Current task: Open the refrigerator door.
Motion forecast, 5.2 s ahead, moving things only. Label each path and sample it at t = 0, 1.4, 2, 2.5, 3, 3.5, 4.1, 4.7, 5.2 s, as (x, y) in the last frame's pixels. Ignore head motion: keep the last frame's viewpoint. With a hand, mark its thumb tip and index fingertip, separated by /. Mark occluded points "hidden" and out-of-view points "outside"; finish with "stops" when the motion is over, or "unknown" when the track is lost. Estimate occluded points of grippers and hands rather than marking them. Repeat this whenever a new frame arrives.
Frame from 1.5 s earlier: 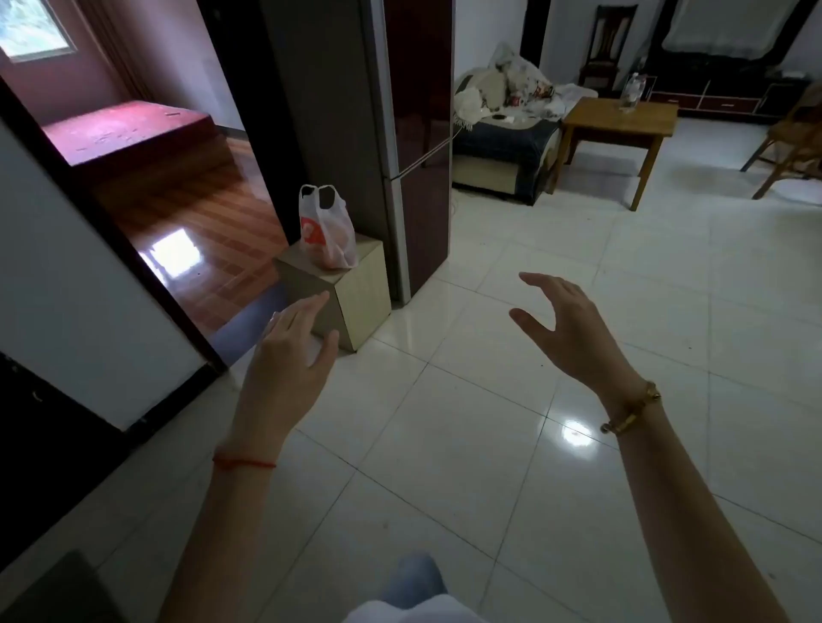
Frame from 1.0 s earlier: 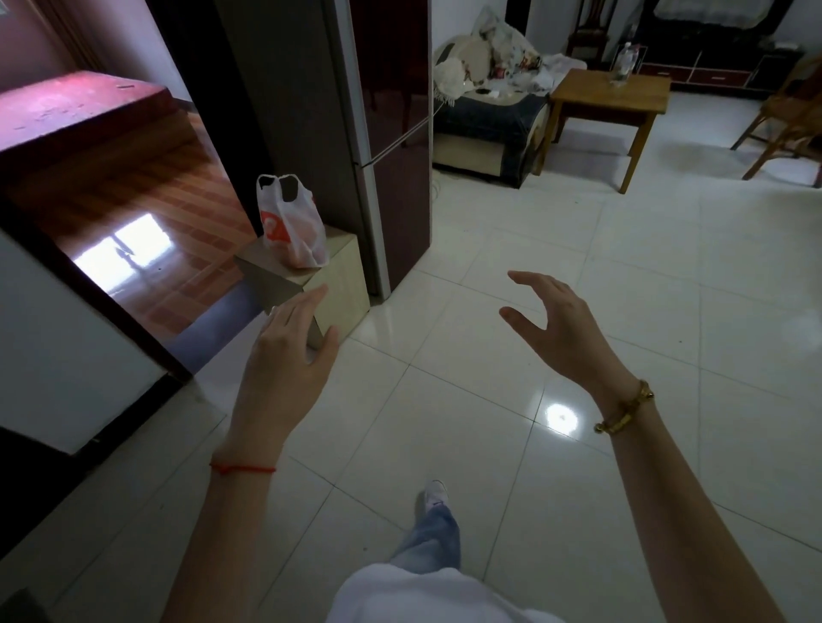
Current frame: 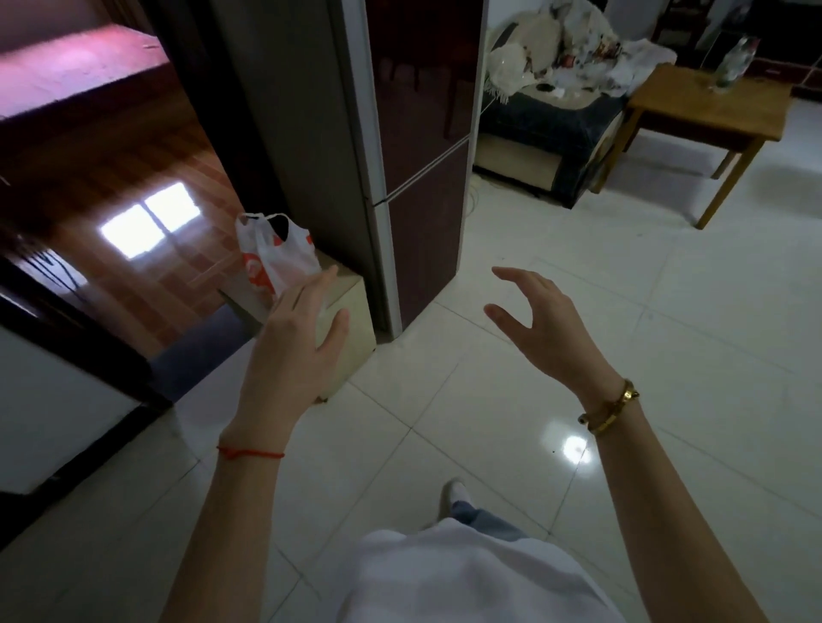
upper refrigerator door: (417, 90) (417, 90) (417, 90) outside outside (448, 6) outside outside outside
left hand: (344, 312)/(335, 282) (309, 134)/(298, 113) (334, 88)/(319, 64) (358, 79)/(345, 69) (358, 86)/(349, 79) (404, 55)/(387, 23) (453, 27)/(452, 2) (539, 29)/(549, 1) (612, 20)/outside
right hand: (488, 309)/(495, 271) (380, 128)/(382, 109) (363, 29)/outside outside outside (414, 3)/outside (506, 4)/outside (626, 3)/outside outside

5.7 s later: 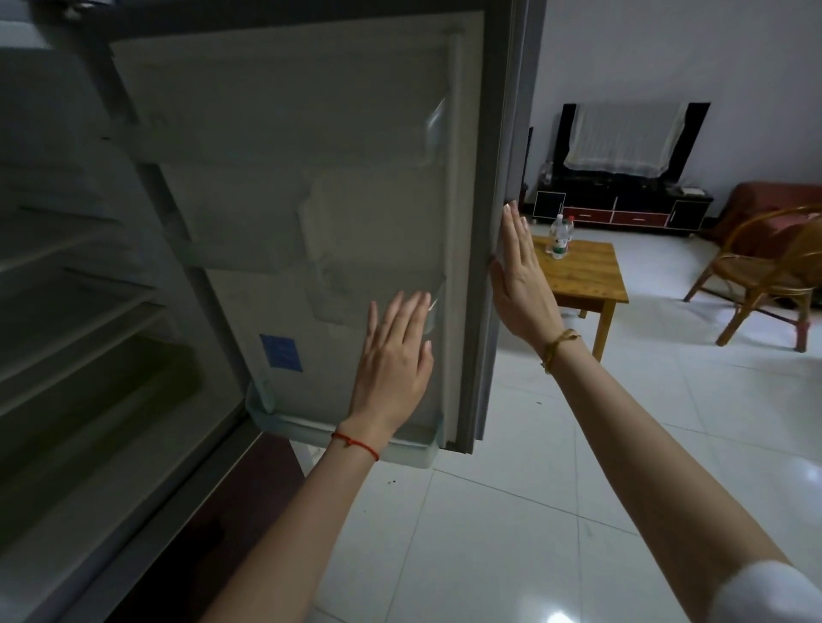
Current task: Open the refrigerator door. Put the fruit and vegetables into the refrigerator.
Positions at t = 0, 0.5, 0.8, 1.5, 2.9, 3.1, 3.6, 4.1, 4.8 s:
upper refrigerator door: (334, 231) (339, 193) (339, 183) (368, 177) (455, 216) (455, 216) (455, 216) hidden hidden
left hand: (426, 338)/(421, 292) (453, 277)/(451, 249) (455, 256)/(450, 232) (449, 229)/(438, 202) (405, 438)/(362, 422) (387, 534)/(336, 525) outside outside outside
right hand: (500, 261)/(511, 214) (493, 213)/(497, 175) (475, 196)/(480, 165) (450, 173)/(450, 150) (435, 326)/(409, 297) (410, 379)/(378, 351) (238, 541)/(196, 509) outside outside

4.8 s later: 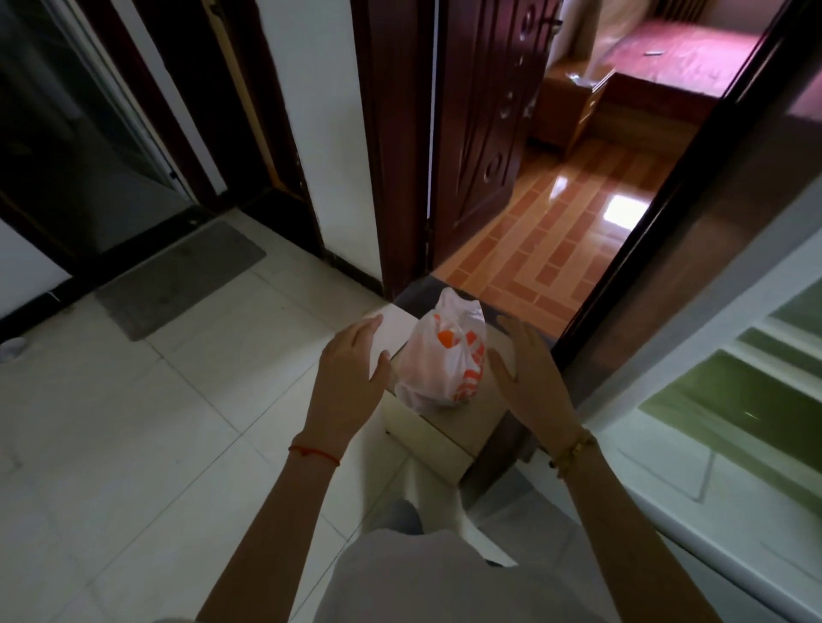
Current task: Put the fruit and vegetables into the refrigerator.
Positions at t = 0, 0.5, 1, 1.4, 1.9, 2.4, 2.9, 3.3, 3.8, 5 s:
white plastic bag with red print: (443, 356) (447, 357) (456, 371) (454, 372) (440, 359) (429, 396) (433, 434) (483, 489) (653, 520) (724, 500)
orange: hidden hidden hidden hidden (433, 314) (410, 365) (378, 436) (425, 531) outside outside
orange: hidden hidden hidden hidden (415, 308) (385, 353) (355, 410) (400, 483) (668, 579) outside
left hand: (385, 351)/(377, 319) (416, 303)/(412, 299) (438, 313)/(443, 321) (436, 306)/(436, 309) (415, 274)/(415, 278) (383, 303)/(392, 295) (376, 344)/(394, 336) (440, 405)/(468, 390) (786, 482)/outside outside
right hand: (488, 348)/(498, 323) (464, 294)/(472, 279) (446, 306)/(450, 304) (463, 292)/(461, 295) (480, 298)/(471, 300) (478, 347)/(477, 337) (502, 425)/(498, 408) (634, 554)/(637, 517) outside outside

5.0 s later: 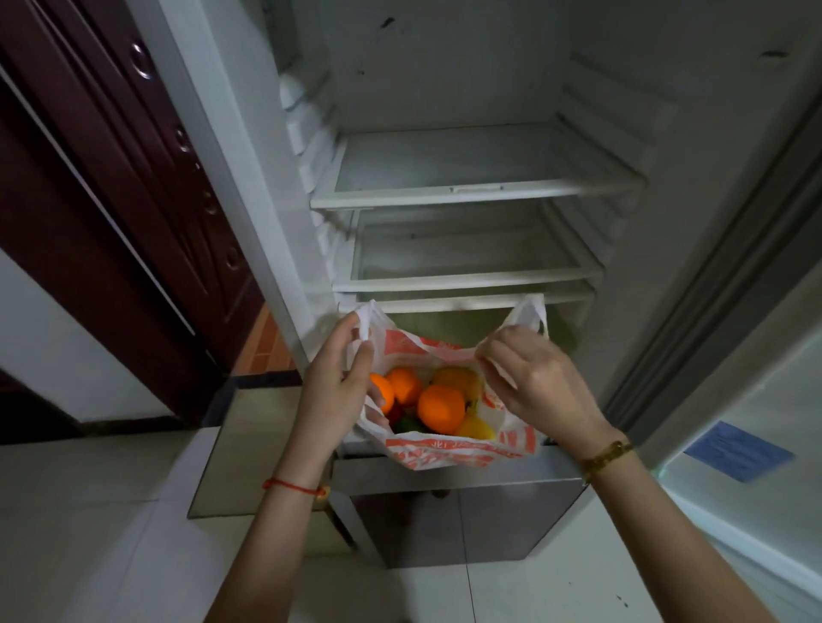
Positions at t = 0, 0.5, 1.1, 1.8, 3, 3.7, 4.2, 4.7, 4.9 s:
white plastic bag with red print: (450, 396) (452, 392) (455, 384) (454, 383) (467, 382) (464, 380) (462, 383) (454, 384) (452, 381)
orange: (441, 407) (431, 410) (437, 409) (419, 162) (356, 151) stops
orange: (380, 393) (379, 393) (379, 386) (380, 376) (377, 382) (387, 364) (428, 283) (426, 141) (422, 144)
left hand: (365, 343)/(365, 314) (373, 361)/(365, 314) (380, 349)/(365, 303) (381, 312)/(370, 271) (366, 336)/(352, 300) (363, 331)/(353, 299) (367, 316)/(359, 282) stops
right hand: (485, 358)/(486, 358) (494, 397)/(505, 319) (431, 414)/(433, 368) (397, 197)/(434, 133) (403, 387)/(392, 370) (375, 393)/(377, 343) (423, 302)/(438, 249) (408, 161)/(453, 120) (404, 159)/(446, 119)

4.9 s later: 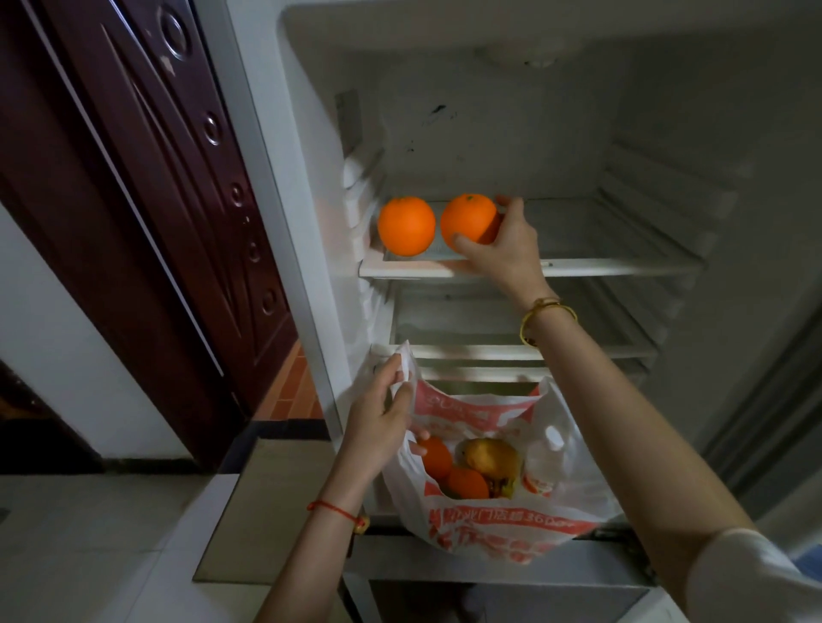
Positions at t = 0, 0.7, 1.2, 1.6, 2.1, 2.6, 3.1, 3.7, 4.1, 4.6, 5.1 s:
white plastic bag with red print: (495, 468) (501, 468) (500, 464) (490, 461) (509, 468) (512, 471) (513, 470) (519, 470) (512, 469) (518, 468) (523, 467)
orange: (434, 457) (434, 462) (427, 460) (425, 461) (465, 403) (538, 234) (529, 234) stops
orange: (466, 484) (468, 490) (469, 496) (467, 492) (465, 486) (470, 484) (469, 487) (470, 489) (459, 485) (474, 440) (565, 287)
green pepper: hidden (449, 500) (443, 506) hidden hidden hidden hidden (462, 511) (458, 511) (476, 514) (477, 512)
left hand: (407, 383)/(399, 346) (402, 395)/(396, 358) (399, 410)/(393, 373) (403, 401)/(395, 364) (420, 390)/(417, 351) (434, 371)/(427, 337) (434, 376)/(427, 343) (424, 401)/(423, 361) (424, 404)/(419, 364) (432, 391)/(429, 351) (453, 371)/(446, 337)
right hand: (453, 236)/(495, 199) (458, 349)/(461, 354) (416, 461)/(417, 434) (424, 477)/(409, 435) (463, 423)/(470, 372) (529, 239)/(562, 218) (521, 231)/(565, 218) (457, 468)/(453, 447) (454, 495)/(443, 447) (467, 468)/(475, 403) (557, 308)/(587, 258)

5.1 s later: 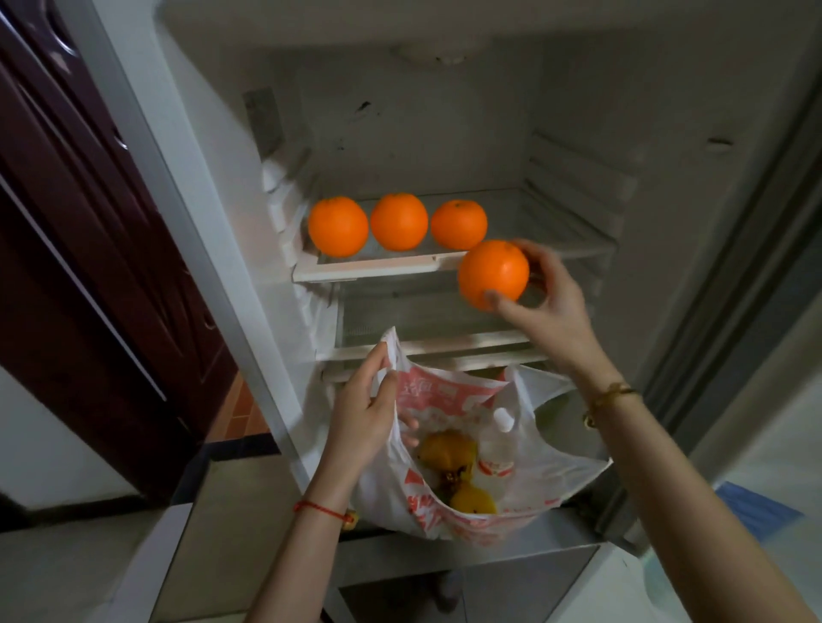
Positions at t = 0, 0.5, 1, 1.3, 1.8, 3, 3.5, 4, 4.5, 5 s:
white plastic bag with red print: (470, 452) (469, 451) (470, 457) (477, 457) (482, 466) (485, 464) (482, 458) (471, 460) (478, 464) (471, 461)
orange: (493, 275) (519, 212) (512, 212) stops
yellow apple: (473, 501) (473, 497) (472, 500) (473, 522) (465, 517) (588, 203) (574, 212) stops
green pepper: (430, 502) (430, 501) (431, 499) (425, 512) (423, 514) hidden hidden (442, 497) (417, 514) (414, 492)
left hand: (395, 367)/(387, 335) (390, 366)/(384, 331) (378, 394)/(375, 354) (377, 415)/(374, 374) (385, 418)/(382, 373) (415, 373)/(408, 336) (397, 375)/(391, 340) (379, 393)/(378, 356) (370, 434)/(364, 392) (356, 430)/(350, 386)
right hand: (487, 296)/(511, 245) (505, 225)/(544, 185) (485, 311)/(496, 319) (441, 495)/(428, 464) (441, 514)/(441, 495) (561, 226)/(627, 181) (544, 231)/(603, 195) (505, 298)/(516, 298) (412, 507)/(402, 478) (426, 517)/(398, 469)

